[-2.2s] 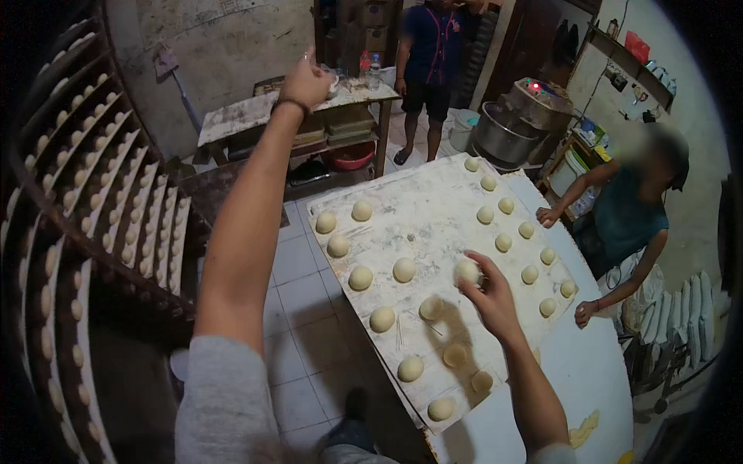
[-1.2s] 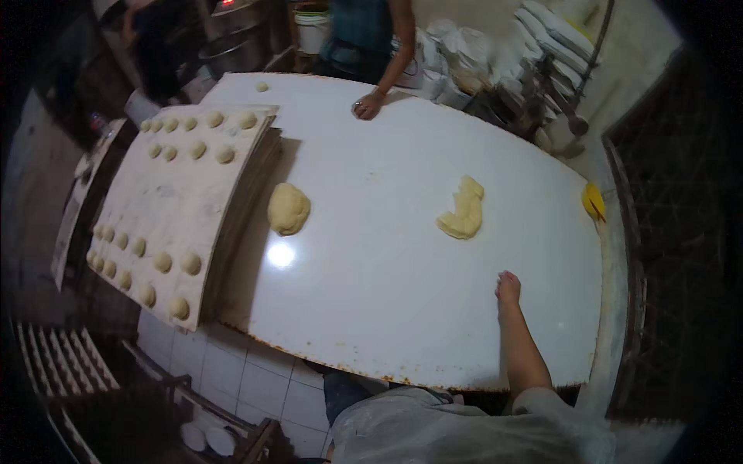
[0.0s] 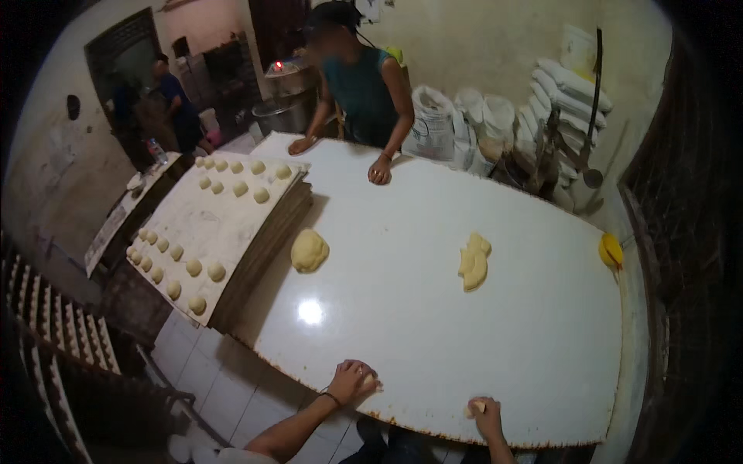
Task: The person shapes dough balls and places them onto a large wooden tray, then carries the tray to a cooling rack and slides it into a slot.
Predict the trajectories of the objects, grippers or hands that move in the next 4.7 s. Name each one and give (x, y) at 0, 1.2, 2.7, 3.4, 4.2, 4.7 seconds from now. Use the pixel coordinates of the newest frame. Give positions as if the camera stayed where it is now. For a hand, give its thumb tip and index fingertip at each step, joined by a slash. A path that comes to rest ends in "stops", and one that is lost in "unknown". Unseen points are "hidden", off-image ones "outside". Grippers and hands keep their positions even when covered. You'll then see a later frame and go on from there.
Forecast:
dough ball: (367, 382) hidden hidden (264, 295) (212, 231) (212, 231)
dough ball: (477, 407) hidden hidden (387, 332) (239, 234) (239, 234)
left hand: (377, 384)/(373, 375) (400, 368)/(403, 359) (402, 376)/(402, 369) (267, 302)/(266, 288) (207, 285)/(214, 281) (387, 393)/(390, 389)
right hand: (466, 398)/(469, 393) (471, 389)/(479, 377) (470, 403)/(472, 394) (370, 337)/(378, 323) (429, 338)/(444, 334) (473, 272)/(485, 276)

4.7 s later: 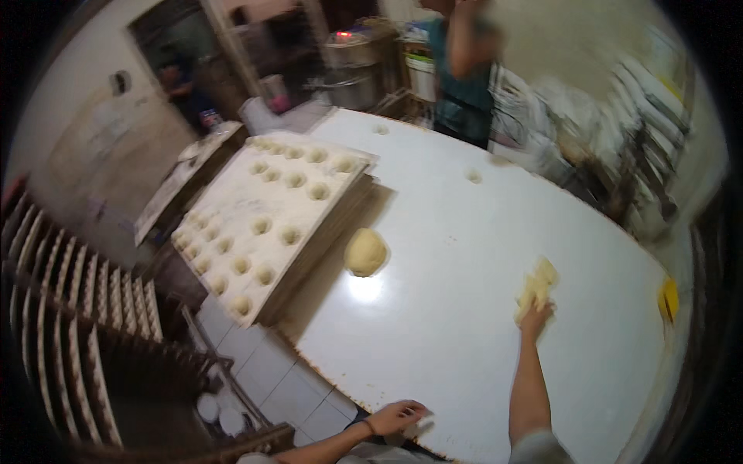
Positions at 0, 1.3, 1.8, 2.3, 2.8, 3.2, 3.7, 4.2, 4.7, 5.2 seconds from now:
dough ball: hidden (404, 410) hidden hidden hidden hidden (394, 393) (209, 213) (221, 214) (221, 214)
dough ball: hidden hidden hidden hidden hidden hidden hidden (396, 315) (228, 221) (232, 221)
left hand: (415, 419)/(420, 412) (411, 416)/(414, 410) (432, 396)/(436, 387) (422, 412)/(428, 403) (419, 395)/(422, 387) (427, 385)/(429, 377) (396, 394)/(399, 388) (217, 217)/(216, 210) (178, 208)/(180, 197) (257, 387)/(259, 387)
right hand: (530, 299)/(541, 303) (476, 438)/(482, 429) (491, 423)/(503, 413) (476, 436)/(485, 425) (495, 425)/(506, 415) (490, 428)/(497, 420) (506, 432)/(512, 426) (388, 314)/(395, 309) (224, 226)/(227, 210) (491, 356)/(506, 354)

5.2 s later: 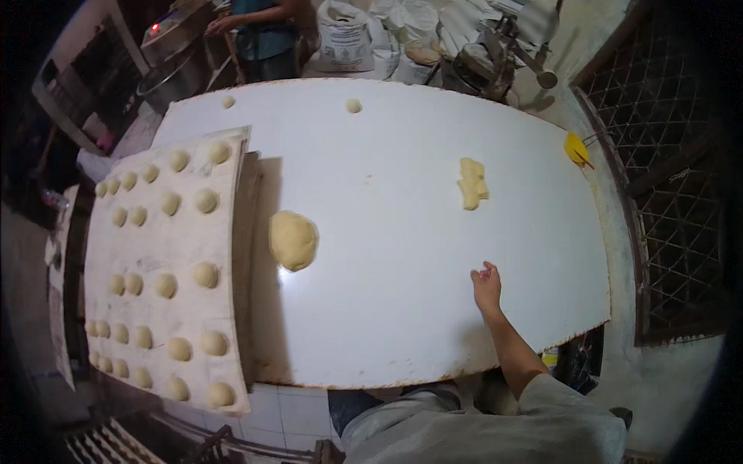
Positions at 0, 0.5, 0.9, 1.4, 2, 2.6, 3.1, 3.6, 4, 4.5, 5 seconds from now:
strip of cut dough: (472, 183) (464, 174) (478, 246) (497, 309) (457, 213) stops
dough ball: hidden hidden hidden hidden (515, 326) hidden hidden hidden (504, 315) hidden hidden
left hand: (275, 430)/(274, 428) (349, 432)/(341, 428) (451, 382)/(440, 373) (502, 291)/(497, 291) (468, 336)/(455, 326) (469, 311)/(465, 299) (466, 343)/(463, 335) (456, 322)/(452, 312) (463, 329)/(460, 321) (441, 346)/(439, 339) (452, 332)/(449, 325)
right hand: (467, 263)/(479, 254) (455, 192)/(455, 182) (493, 266)/(488, 269) (518, 337)/(513, 330) (512, 334)/(512, 316) (510, 306)/(511, 293) (508, 335)/(510, 321) (519, 319)/(520, 308) (504, 322)/(504, 310) (520, 319)/(518, 310) (508, 316)/(508, 305)

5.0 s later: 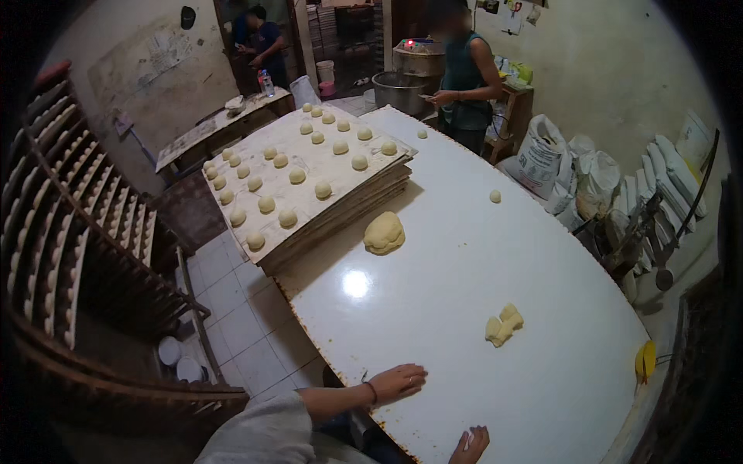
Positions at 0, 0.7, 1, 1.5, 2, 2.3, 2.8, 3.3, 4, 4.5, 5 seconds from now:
strip of cut dough: (504, 325) (504, 325) (504, 325) (504, 325) (498, 322) (457, 351) (473, 321) (422, 366) stops
dough ball: hidden hidden (318, 167) (265, 142) stops
dough ball: hidden hidden hidden hidden hidden hidden (374, 341) (366, 335) (356, 326) (348, 326) (340, 327)
left hand: (415, 388)/(419, 382) (252, 129)/(249, 123) (254, 134)/(250, 126) (199, 292)/(200, 294) (291, 357)/(291, 361) (421, 363)/(420, 361) (371, 346)/(372, 334) (380, 357)/(387, 349) (362, 336)/(369, 329) (389, 318)/(393, 314) (369, 328)/(373, 323)
right hand: (464, 432)/(474, 426) (403, 336)/(416, 329) (298, 168)/(310, 158) (300, 144)/(303, 136) (484, 321)/(502, 329) (444, 352)/(450, 355) (458, 336)/(469, 330) (412, 398)/(424, 389) (440, 416)/(450, 408) (452, 385)/(463, 379) (444, 413)/(452, 408)

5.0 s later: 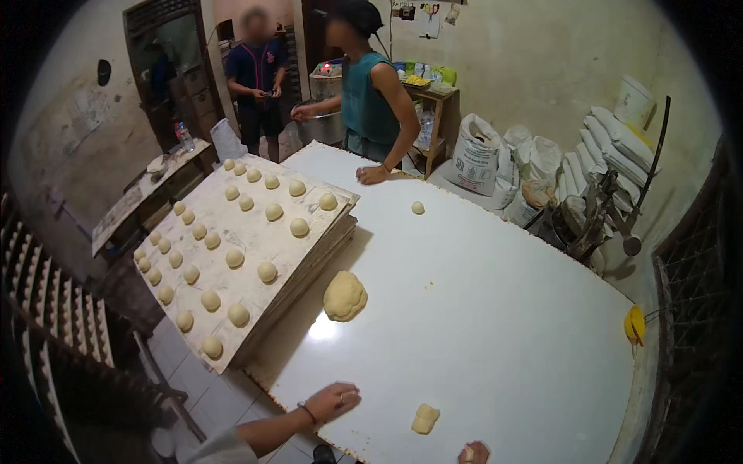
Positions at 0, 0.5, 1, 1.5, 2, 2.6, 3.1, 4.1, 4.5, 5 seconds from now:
large floured wooden tray: (237, 249) (237, 249) (237, 249) (237, 249) (237, 249) (238, 247) (245, 251) (178, 225) (154, 241) (124, 264)
dough ball: (164, 245) (164, 245) (164, 245) (164, 245) (164, 245) (164, 245) (163, 244) (112, 237) (102, 270) (91, 303)
dough ball: (234, 259) (234, 259) (234, 259) (234, 259) (234, 259) (234, 259) (235, 264) (162, 218) (139, 211) (116, 225)
dough ball: (267, 271) (267, 271) (267, 271) (267, 271) (267, 271) (267, 271) (270, 280) (182, 216) (158, 194) (126, 204)
dough ball: (199, 231) (199, 231) (199, 231) (199, 231) (199, 231) (199, 231) (199, 232) (139, 214) (120, 233) (97, 261)
dough ball: (212, 240) (212, 240) (212, 240) (212, 240) (212, 240) (212, 240) (215, 244) (150, 215) (130, 224) (106, 247)
dough ball: (179, 208) (179, 208) (179, 208) (179, 208) (179, 208) (179, 208) (179, 207) (124, 205) (106, 249) (78, 293)
dough ball: (188, 217) (188, 217) (188, 217) (188, 217) (188, 217) (188, 217) (188, 217) (131, 208) (113, 241) (87, 277)
dough ball: (331, 412) (323, 416) (125, 240) (176, 174) (202, 179) (193, 178) (198, 180) (137, 176) (110, 218) (73, 264)
dough ball: (469, 454) outside (305, 331) (205, 180) (211, 179) (206, 179) (211, 183) (147, 172) (119, 207) (80, 247)
left hand: (358, 399)/(360, 392) (328, 411)/(338, 407) (139, 250)/(151, 242) (186, 186)/(190, 173) (204, 194)/(216, 181) (159, 215)/(166, 208) (162, 211)/(177, 216) (104, 207)/(114, 215) (83, 257)/(101, 260) (63, 307)/(77, 303)
right hand: (461, 450)/(468, 443) (514, 456)/(502, 454) (300, 340)/(318, 324) (200, 190)/(211, 181) (208, 187)/(223, 171) (287, 333)/(297, 338) (291, 335)/(297, 331) (219, 263)/(229, 262) (194, 213)/(192, 217) (170, 214)/(172, 214)

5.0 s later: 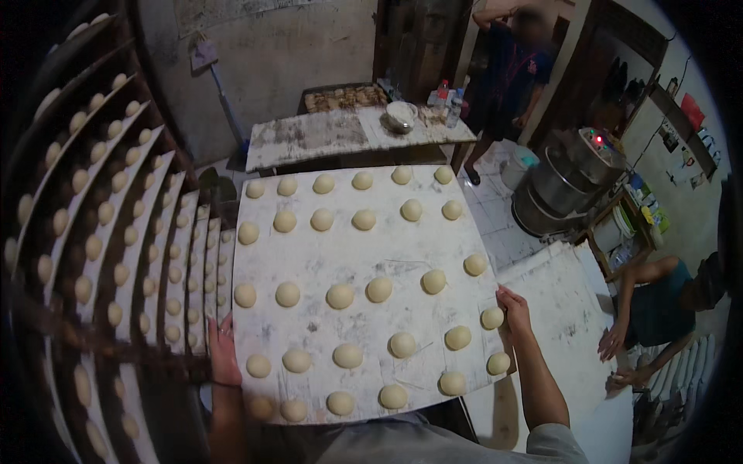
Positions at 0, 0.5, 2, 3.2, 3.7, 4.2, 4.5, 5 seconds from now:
large floured wooden tray: (362, 288) (326, 228) (328, 225) (308, 300) (291, 307) (274, 314) (279, 313) (261, 308)
dough ball: (297, 360) (260, 277) (371, 259) (340, 313) (312, 331) (263, 341) (263, 337) hidden
dough ball: (433, 281) (375, 204) (356, 165) (305, 252) (279, 263) hidden hidden hidden
dough ball: (474, 264) (413, 187) (358, 141) (298, 231) (274, 241) hidden hidden hidden
dough ball: (340, 296) (296, 221) (343, 217) (311, 298) (281, 309) hidden hidden hidden
dough ball: (378, 289) (328, 213) (348, 196) (308, 279) (280, 290) hidden hidden hidden
dough ball: (245, 295) (226, 230) (319, 288) (315, 354) (281, 363) hidden hidden hidden
dough ball: (288, 293) (258, 225) (329, 254) (311, 327) (280, 337) hidden hidden hidden
dough ball: (247, 233) (231, 180) (273, 269) (275, 358) (243, 361) hidden hidden hidden
dough ball: (284, 220) (258, 168) (281, 239) (268, 334) (240, 337) hidden hidden hidden
left hand: (206, 320)/(237, 312) (190, 243)/(218, 243) (325, 300)/(325, 292) (329, 372)/(331, 365) (289, 379)/(294, 373) (247, 387)/(250, 382) (307, 374)/(309, 370) (254, 364)/(255, 366)
right hand: (498, 295)/(493, 290) (447, 225)/(444, 229) (379, 144)/(373, 150) (309, 222)/(311, 229) (290, 232)/(293, 238) (256, 237)/(259, 244) (298, 231)/(300, 237) (260, 240)/(264, 243)

